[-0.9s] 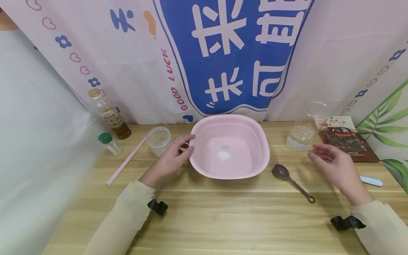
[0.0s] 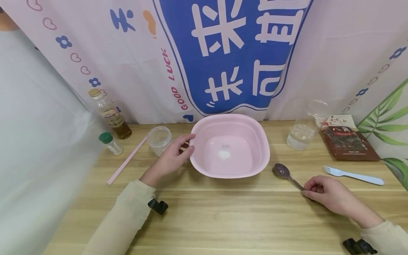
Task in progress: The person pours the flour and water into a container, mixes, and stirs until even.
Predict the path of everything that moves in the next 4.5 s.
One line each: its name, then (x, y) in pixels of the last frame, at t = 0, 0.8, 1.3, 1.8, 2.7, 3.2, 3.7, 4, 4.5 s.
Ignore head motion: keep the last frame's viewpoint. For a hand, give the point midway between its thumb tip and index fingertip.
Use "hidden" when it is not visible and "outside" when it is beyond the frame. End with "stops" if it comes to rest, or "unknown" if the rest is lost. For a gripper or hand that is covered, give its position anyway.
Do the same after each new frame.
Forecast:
dark brown plastic spoon: (293, 181) (302, 165) (294, 142) (263, 134) (253, 135) (254, 137) (254, 146) (251, 143) (252, 137)
right hand: (297, 191) (304, 178) (299, 154) (269, 137) (251, 134) (252, 135) (253, 143) (249, 141) (253, 135)

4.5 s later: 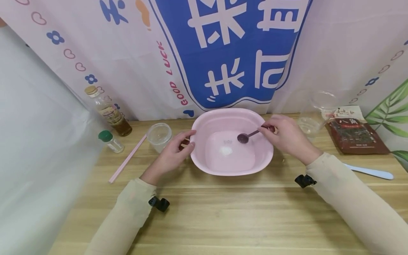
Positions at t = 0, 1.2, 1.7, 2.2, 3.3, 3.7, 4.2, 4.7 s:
dark brown plastic spoon: (254, 132) (240, 138) (236, 140) (243, 137) (247, 136) (242, 143) (237, 136) (243, 134)
right hand: (255, 131) (241, 136) (237, 138) (242, 134) (246, 133) (243, 139) (238, 134) (243, 131)

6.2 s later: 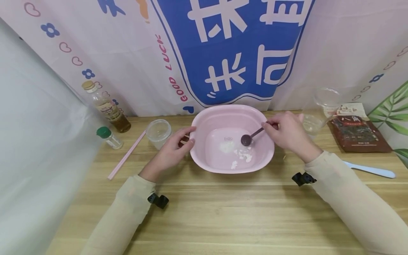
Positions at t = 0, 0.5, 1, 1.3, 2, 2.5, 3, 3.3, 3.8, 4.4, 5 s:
dark brown plastic spoon: (257, 132) (255, 134) (252, 131) (249, 137) (243, 139) (248, 137) (240, 132) (251, 131) (236, 136) (249, 139) (235, 136)
right hand: (257, 126) (255, 130) (254, 125) (251, 131) (246, 132) (249, 131) (241, 126) (252, 128) (237, 132) (249, 133) (239, 135)

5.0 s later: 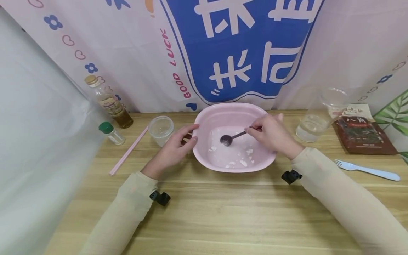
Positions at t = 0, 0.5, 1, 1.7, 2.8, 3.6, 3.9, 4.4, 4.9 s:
dark brown plastic spoon: (239, 135) (250, 140) (246, 133) (246, 133) (249, 138) (245, 138) (240, 134) (243, 139) (249, 130)
right hand: (243, 134) (253, 137) (251, 132) (251, 131) (252, 135) (246, 136) (242, 132) (246, 136) (252, 129)

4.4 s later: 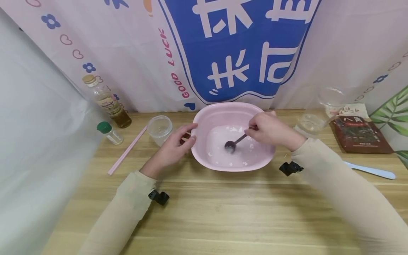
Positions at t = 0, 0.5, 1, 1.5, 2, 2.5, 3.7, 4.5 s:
dark brown plastic spoon: (241, 138) (247, 130) (239, 135) (236, 137) (243, 140) (247, 133) (243, 132) (241, 134)
right hand: (244, 135) (250, 129) (244, 136) (242, 137) (249, 139) (251, 135) (248, 133) (247, 131)

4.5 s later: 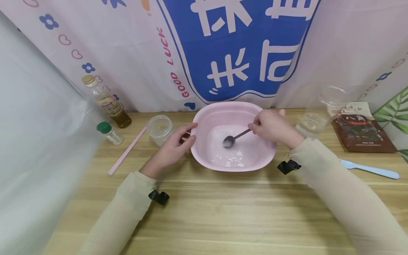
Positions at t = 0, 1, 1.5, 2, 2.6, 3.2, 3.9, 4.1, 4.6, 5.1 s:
dark brown plastic spoon: (242, 134) (230, 137) (249, 128) (242, 133) (252, 132) (238, 140) (244, 139) (247, 137) (234, 140) (247, 135)
right hand: (248, 131) (239, 135) (253, 127) (249, 131) (258, 131) (244, 137) (249, 138) (252, 135) (241, 138) (251, 133)

